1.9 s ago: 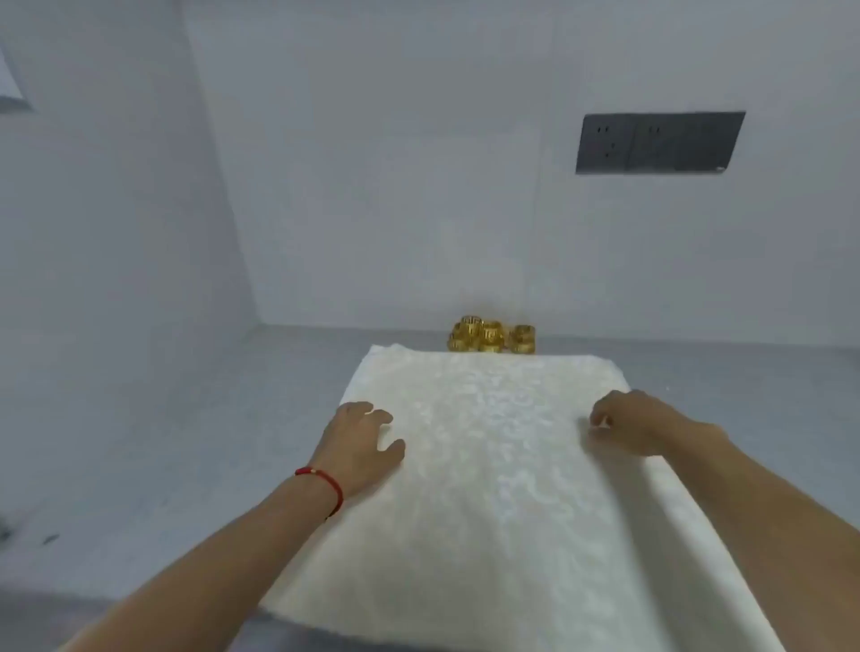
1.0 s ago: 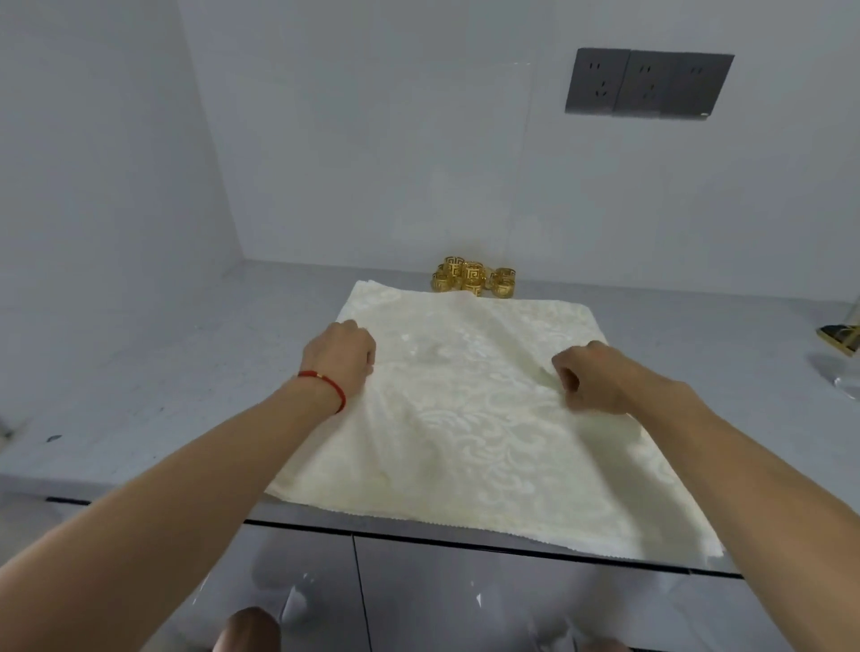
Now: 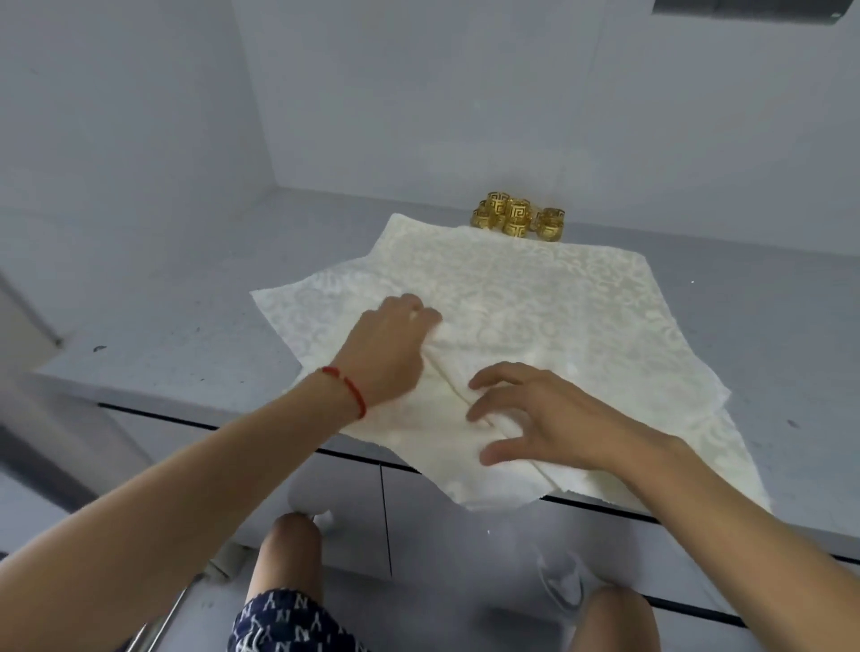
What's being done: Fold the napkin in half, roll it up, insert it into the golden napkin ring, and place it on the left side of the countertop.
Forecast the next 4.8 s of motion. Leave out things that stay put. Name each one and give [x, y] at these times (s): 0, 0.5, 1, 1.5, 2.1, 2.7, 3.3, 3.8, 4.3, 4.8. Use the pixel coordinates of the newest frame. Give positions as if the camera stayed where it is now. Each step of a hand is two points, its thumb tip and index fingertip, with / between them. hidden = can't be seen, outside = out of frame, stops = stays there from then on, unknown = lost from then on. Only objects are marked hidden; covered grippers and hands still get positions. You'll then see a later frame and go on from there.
cream patterned napkin: [484, 370] [480, 362] [473, 363] [455, 393] [451, 352] [459, 357] [459, 364] [456, 364] [461, 368] [460, 370]
left hand: [410, 347]/[436, 315] [430, 399]/[452, 358] [427, 340]/[388, 366] [409, 334]/[373, 344] [422, 255]/[412, 262] [444, 256]/[452, 246] [444, 264]/[454, 250] [439, 233]/[447, 231] [444, 239]/[449, 245] [437, 245]/[450, 246]
right hand: [478, 459]/[466, 420] [470, 369]/[487, 394] [505, 442]/[477, 377] [505, 357]/[561, 363] [499, 272]/[508, 251] [458, 274]/[461, 279] [470, 248]/[466, 246] [476, 240]/[466, 235] [473, 245]/[471, 258] [472, 249]/[468, 253]

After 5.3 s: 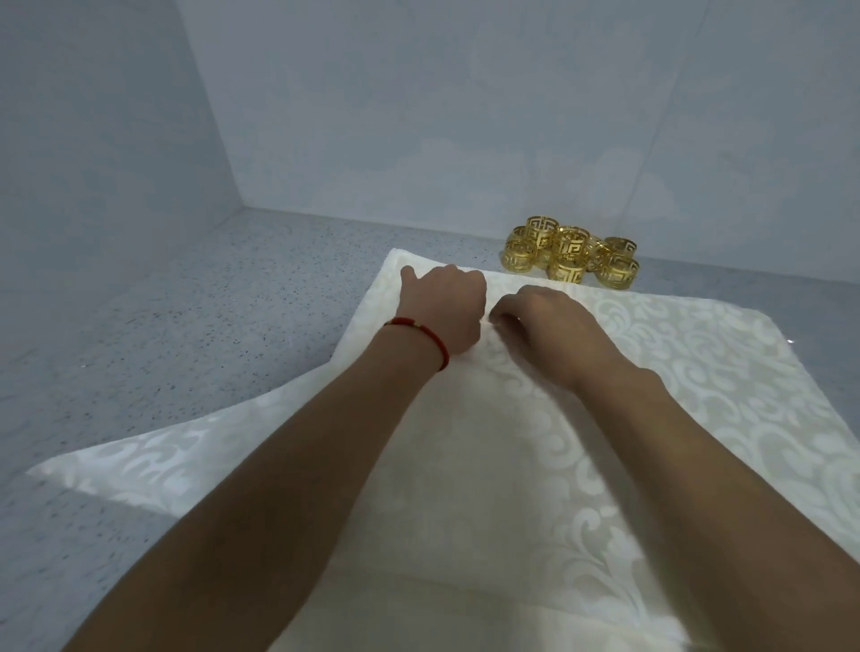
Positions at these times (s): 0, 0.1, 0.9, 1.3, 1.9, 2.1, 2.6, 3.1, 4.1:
cream patterned napkin: [477, 477] [479, 476] [471, 469] [476, 465] [481, 457] [484, 463] [483, 452] [485, 455] [492, 467]
left hand: [459, 303]/[473, 302] [460, 298]/[470, 304] [455, 312]/[468, 327] [451, 323]/[445, 322] [438, 321]/[455, 324] [428, 327]/[445, 332] [417, 338]/[443, 335] [410, 343]/[436, 335] [407, 360]/[437, 369]
right hand: [509, 317]/[494, 319] [518, 310]/[501, 303] [519, 337]/[512, 336] [518, 330]/[517, 330] [545, 333]/[528, 333] [539, 342]/[530, 346] [535, 371]/[528, 368] [544, 363]/[542, 358] [555, 402]/[540, 390]

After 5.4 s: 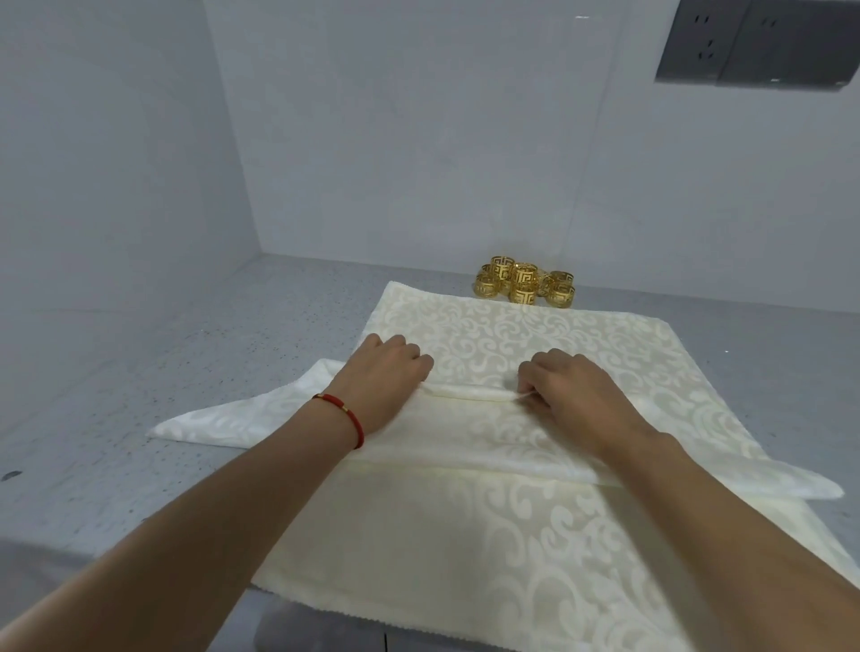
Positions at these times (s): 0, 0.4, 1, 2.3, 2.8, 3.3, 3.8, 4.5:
cream patterned napkin: [477, 430] [472, 431] [473, 438] [475, 464] [480, 481] [477, 469] [481, 466] [499, 486]
left hand: [391, 380]/[408, 386] [405, 384]/[413, 385] [368, 409]/[379, 418] [391, 450]/[399, 461] [398, 500]/[414, 464] [397, 444]/[403, 432] [416, 456]/[383, 463] [424, 464]/[425, 483]
right hand: [533, 395]/[531, 397] [533, 397]/[525, 395] [542, 409]/[537, 410] [564, 477]/[551, 472] [563, 498]/[575, 515] [429, 442]/[451, 397] [429, 454]/[448, 400] [423, 457]/[455, 404]

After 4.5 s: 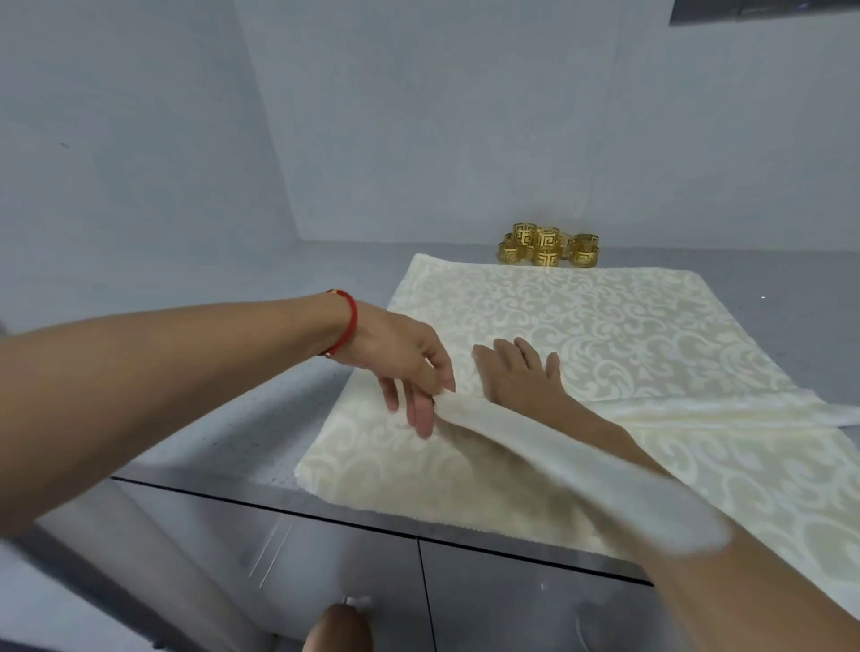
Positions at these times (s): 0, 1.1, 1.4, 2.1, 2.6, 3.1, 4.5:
cream patterned napkin: [517, 417] [530, 416] [526, 418] [524, 397] [506, 396] [510, 383] [506, 372]
left hand: [444, 390]/[447, 410] [499, 393]/[475, 401] [500, 395]/[473, 396] [493, 372]/[471, 371] [497, 370]/[478, 380] [503, 384]/[477, 381] [505, 380]/[494, 358]
right hand: [447, 394]/[477, 353] [549, 405]/[586, 407] [535, 391]/[551, 371] [553, 394]/[549, 397] [517, 390]/[554, 390] [518, 377]/[539, 371] [521, 371]/[512, 369]

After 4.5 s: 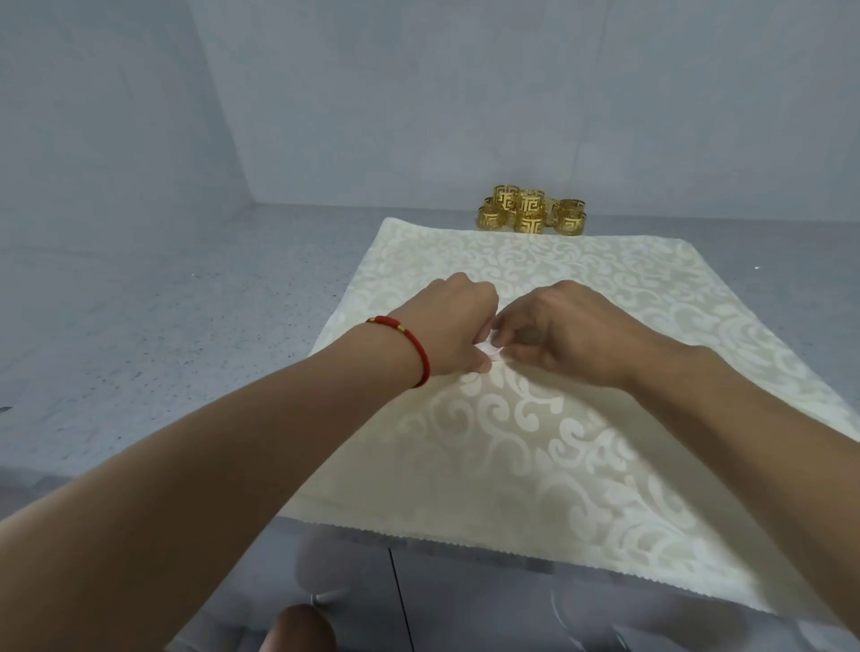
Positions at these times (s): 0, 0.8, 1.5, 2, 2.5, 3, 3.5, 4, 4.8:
cream patterned napkin: [489, 351] [461, 266] [448, 251] [458, 234] [459, 240] [462, 245] [461, 249] [476, 253] [488, 251]
golden napkin ring: [531, 203] [531, 203] [529, 201] [590, 217] [590, 230] [540, 249] [531, 265] [505, 252] [510, 250]
left hand: [488, 360]/[476, 336] [443, 280]/[430, 272] [429, 258]/[415, 263] [430, 264]/[417, 264] [427, 266]/[414, 267] [429, 266]/[417, 267] [437, 269]/[425, 269] [447, 281]/[440, 274] [455, 272]/[452, 271]
right hand: [505, 349]/[495, 348] [551, 239]/[545, 232] [532, 201]/[529, 207] [592, 212]/[602, 212] [590, 230]/[587, 212] [541, 270]/[547, 231] [530, 283]/[527, 248] [506, 261]/[517, 223] [525, 249]/[524, 250]

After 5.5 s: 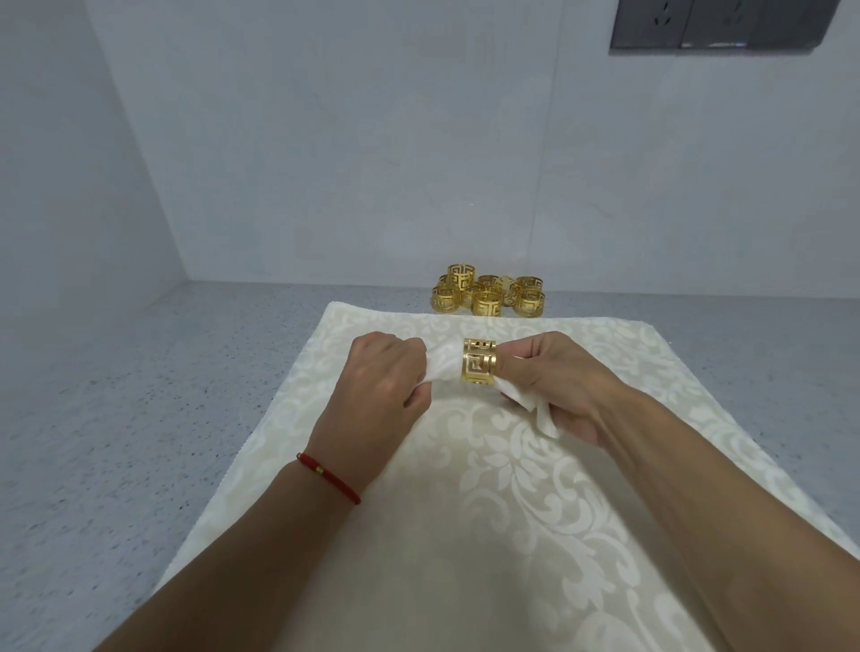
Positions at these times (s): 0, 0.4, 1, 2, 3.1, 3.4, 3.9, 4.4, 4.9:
cream patterned napkin: [457, 362] [464, 363] [446, 381] [442, 383] [432, 416] [427, 412] [384, 401] [228, 366] [216, 323]
golden napkin ring: [478, 362] [485, 359] [455, 374] [447, 379] [434, 408] [431, 406] [379, 394] [223, 362] [220, 318]
left hand: [401, 376]/[402, 381] [408, 370]/[413, 376] [481, 394]/[468, 351] [418, 380]/[420, 381] [372, 400]/[340, 436] [414, 401]/[394, 412] [388, 404]/[387, 386] [218, 378]/[225, 364] [183, 347]/[178, 308]
right hand: [462, 362]/[468, 371] [481, 360]/[477, 367] [464, 377]/[458, 384] [476, 347]/[495, 376] [515, 404]/[540, 411] [445, 391]/[452, 396] [400, 372]/[408, 377] [242, 329]/[259, 334] [255, 309]/[261, 305]

